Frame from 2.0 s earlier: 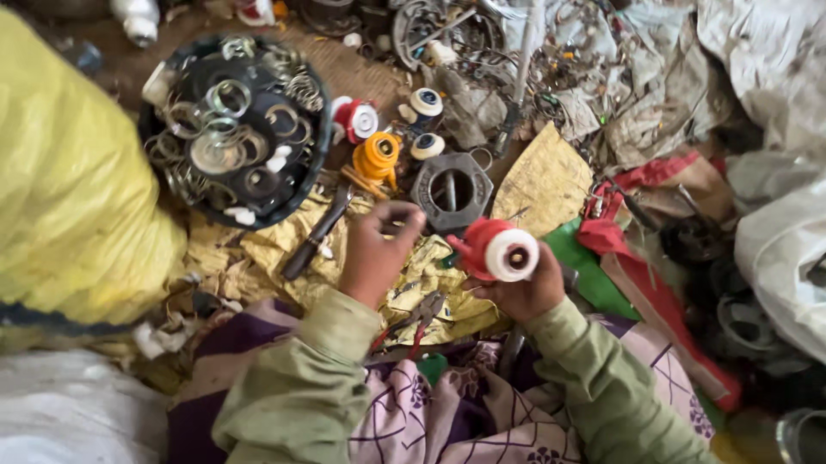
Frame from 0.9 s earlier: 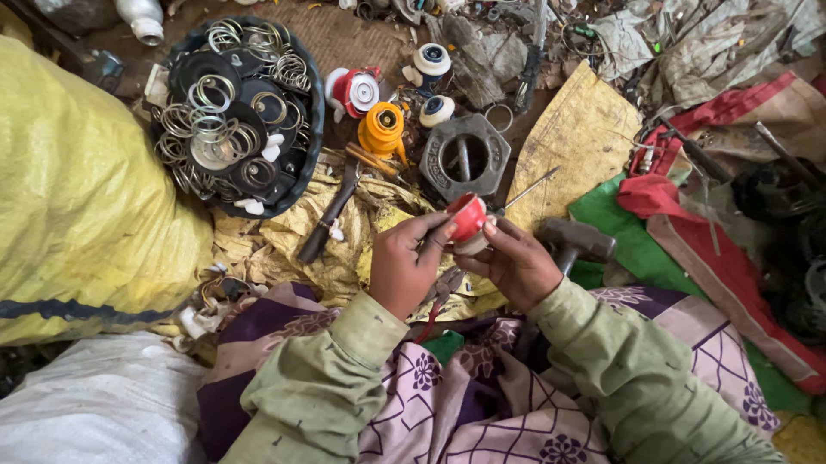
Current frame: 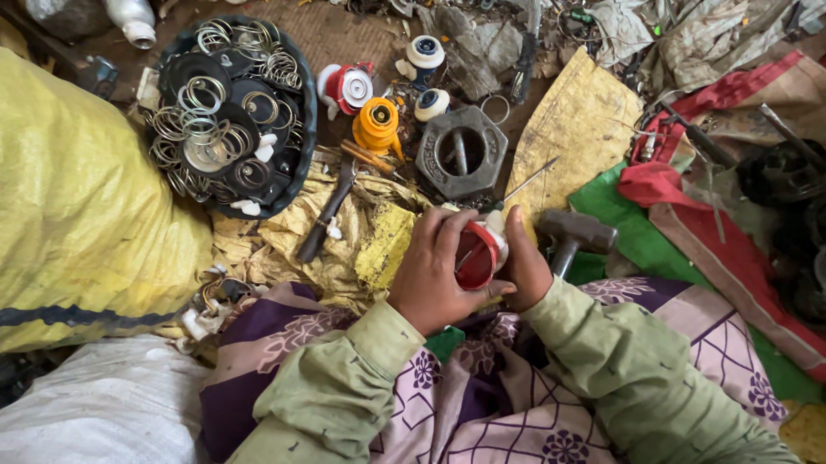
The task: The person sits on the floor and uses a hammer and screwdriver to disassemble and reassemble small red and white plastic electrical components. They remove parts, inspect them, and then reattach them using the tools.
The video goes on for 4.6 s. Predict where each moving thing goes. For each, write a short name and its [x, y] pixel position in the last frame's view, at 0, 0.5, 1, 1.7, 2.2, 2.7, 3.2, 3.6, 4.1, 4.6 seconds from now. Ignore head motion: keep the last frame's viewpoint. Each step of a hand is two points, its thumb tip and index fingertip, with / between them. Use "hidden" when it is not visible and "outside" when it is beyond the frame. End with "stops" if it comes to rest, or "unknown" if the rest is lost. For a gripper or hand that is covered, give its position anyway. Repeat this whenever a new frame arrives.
red and white plastic component: [476, 253] [484, 270] [483, 268] [457, 265] [473, 260] [473, 263] [476, 249] [470, 251] [472, 254] [476, 257]
left hand: [513, 294]/[473, 211] [523, 309]/[470, 229] [523, 303]/[469, 237] [436, 217]/[488, 255] [469, 236]/[477, 217] [490, 245]/[484, 237] [468, 231]/[464, 220] [435, 207]/[479, 221] [466, 225]/[484, 247] [479, 248]/[494, 253]
right hand: [521, 208]/[469, 218] [519, 211]/[474, 234] [533, 215]/[470, 235] [458, 280]/[471, 217] [484, 260]/[486, 217] [496, 248]/[482, 227] [526, 208]/[477, 216] [515, 224]/[472, 215] [478, 250]/[475, 213] [497, 241]/[480, 219]

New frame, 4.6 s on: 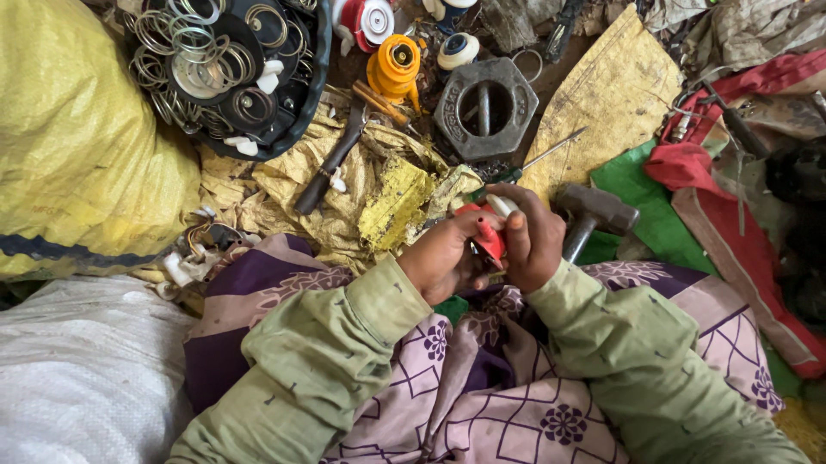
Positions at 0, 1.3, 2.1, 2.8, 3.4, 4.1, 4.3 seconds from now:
red and white plastic component: [485, 226] [478, 202] [448, 170] [465, 174] [457, 179] [453, 187] [452, 193]
left hand: [488, 216]/[503, 223] [478, 202]/[471, 185] [451, 178]/[433, 156] [460, 185]/[444, 152] [459, 192]/[435, 165] [452, 192]/[464, 160] [463, 187]/[456, 164]
right hand: [513, 211]/[494, 186] [538, 175]/[492, 179] [492, 189]/[457, 226] [500, 204]/[495, 232] [498, 196]/[491, 215] [501, 212]/[462, 247] [482, 233]/[466, 255]

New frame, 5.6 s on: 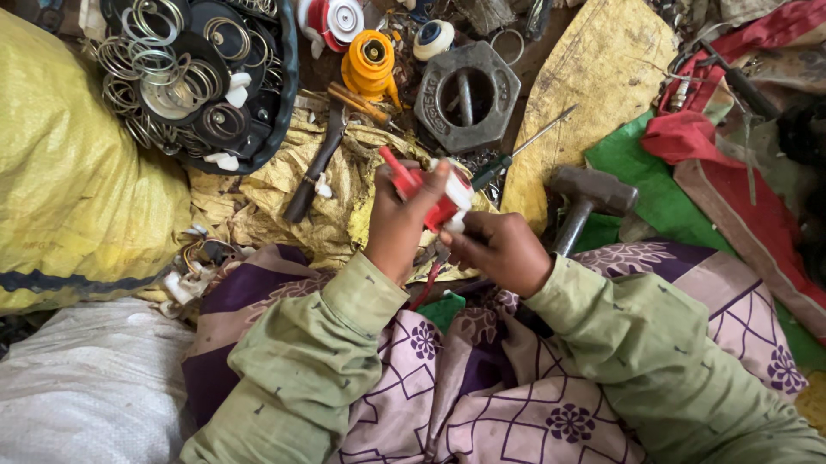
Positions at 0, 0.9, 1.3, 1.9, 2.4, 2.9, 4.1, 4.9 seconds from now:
red and white plastic component: [435, 195] [455, 195] [507, 168] [515, 170] [545, 140] [531, 148] [546, 138] [545, 132]
red-handled pliers: [432, 268] [432, 268] [432, 268] [446, 250] [464, 216] [469, 207] [498, 213] [499, 201]
left hand: [437, 171]/[419, 168] [449, 172]/[435, 174] [442, 233]/[404, 238] [440, 265]/[428, 264] [450, 266]/[455, 236] [454, 256]/[457, 211] [479, 244]/[468, 206] [462, 239]/[461, 191]
right hand: [447, 236]/[455, 243] [492, 181]/[477, 162] [565, 142]/[500, 145] [592, 135]/[516, 133] [603, 119]/[562, 115] [569, 130]/[545, 123] [568, 112]/[557, 123] [561, 112]/[556, 122]

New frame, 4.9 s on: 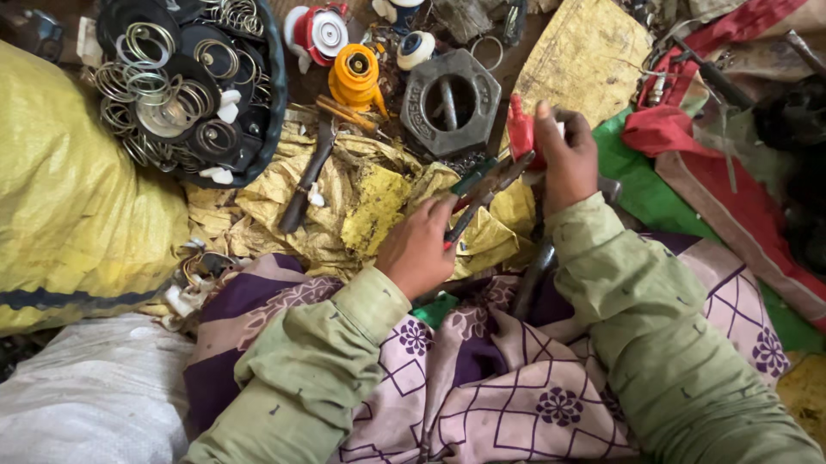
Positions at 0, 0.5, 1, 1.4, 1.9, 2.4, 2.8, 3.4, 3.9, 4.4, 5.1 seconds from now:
red and white plastic component: [530, 133] [525, 141] [519, 143] [518, 143] [504, 148] [517, 147] [485, 194] [487, 187] [481, 192] [478, 196] [475, 197]
red-handled pliers: [476, 197] [466, 202] [463, 201] [462, 201] [451, 201] [412, 195] [422, 243] [417, 253] stops
left hand: [456, 242]/[452, 195] [448, 232]/[433, 197] [470, 239]/[435, 216] [468, 250]/[440, 214] [446, 230]/[425, 217] [414, 226]/[421, 224] [389, 272]/[426, 282] [396, 302]/[408, 295] [396, 297]/[404, 284] [398, 297]/[400, 279] [402, 294]/[406, 267]
right hand: [545, 113]/[542, 123] [535, 122]/[543, 126] [520, 128]/[531, 132] [526, 127]/[529, 126] [512, 131]/[510, 137] [568, 117]/[515, 116] [520, 142]/[471, 156] [535, 164]/[494, 149] [524, 173]/[487, 156] [511, 180]/[485, 160] [504, 186]/[483, 160]

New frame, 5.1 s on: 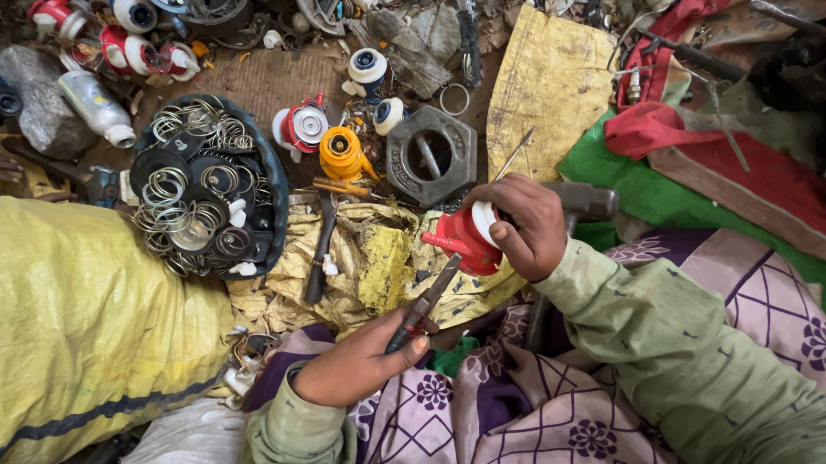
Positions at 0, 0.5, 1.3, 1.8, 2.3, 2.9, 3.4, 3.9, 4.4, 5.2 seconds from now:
red and white plastic component: [471, 237] [470, 237] [469, 237] [471, 227] [494, 213] [502, 206] [510, 171] [549, 150] [581, 168] [559, 183]
red-handled pliers: [422, 307] [422, 305] [417, 296] [422, 286] [439, 281] [447, 303] [431, 228] [350, 220] [361, 225] [368, 233]
left hand: [425, 342]/[430, 311] [425, 343]/[427, 316] [418, 334]/[418, 314] [434, 319]/[429, 294] [452, 322]/[451, 309] [434, 332]/[471, 318] [427, 249]/[446, 237] [342, 198]/[346, 169] [375, 230]/[365, 187] [368, 202]/[365, 221]
right hand: [491, 225]/[473, 198] [488, 238]/[475, 197] [480, 247]/[474, 197] [476, 248]/[479, 192] [539, 171]/[487, 183] [549, 142]/[495, 148] [552, 113]/[497, 133] [597, 100]/[539, 97] [620, 142]/[553, 132] [578, 146]/[529, 165]

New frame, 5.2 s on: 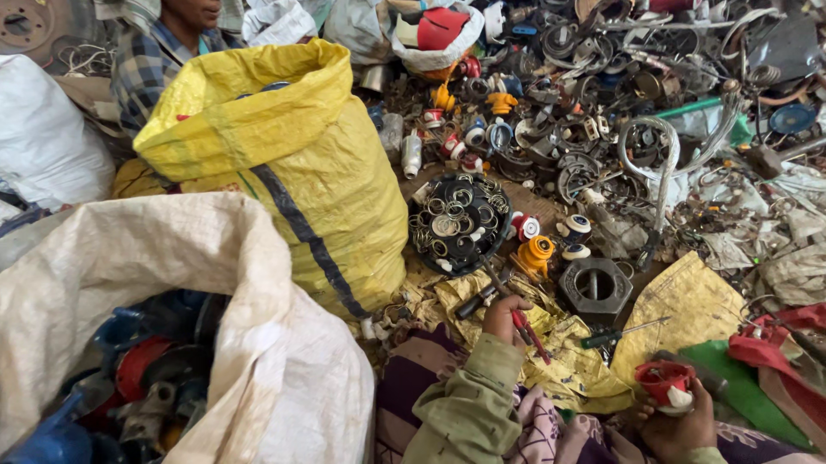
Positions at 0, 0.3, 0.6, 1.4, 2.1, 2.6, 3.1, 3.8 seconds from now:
red and white plastic component: [665, 384] [661, 385] [660, 386] [631, 384] [643, 384] [639, 386] [629, 381] [640, 373]
red-handled pliers: [511, 309] [511, 308] [511, 308] [561, 374] [564, 394] [556, 377] [553, 401] [575, 387]
left hand: [528, 290]/[515, 300] [526, 292]/[516, 301] [528, 295]/[521, 301] [536, 422]/[545, 405] [531, 442]/[543, 425] [526, 428]/[560, 394] [520, 433]/[539, 415] [546, 416]/[559, 392]
right hand: [693, 364]/[644, 356] [693, 362]/[645, 358] [691, 368]/[647, 361] [654, 379]/[640, 368] [690, 386]/[635, 374] [643, 388]/[650, 371] [619, 396]/[645, 369] [624, 380]/[663, 363]

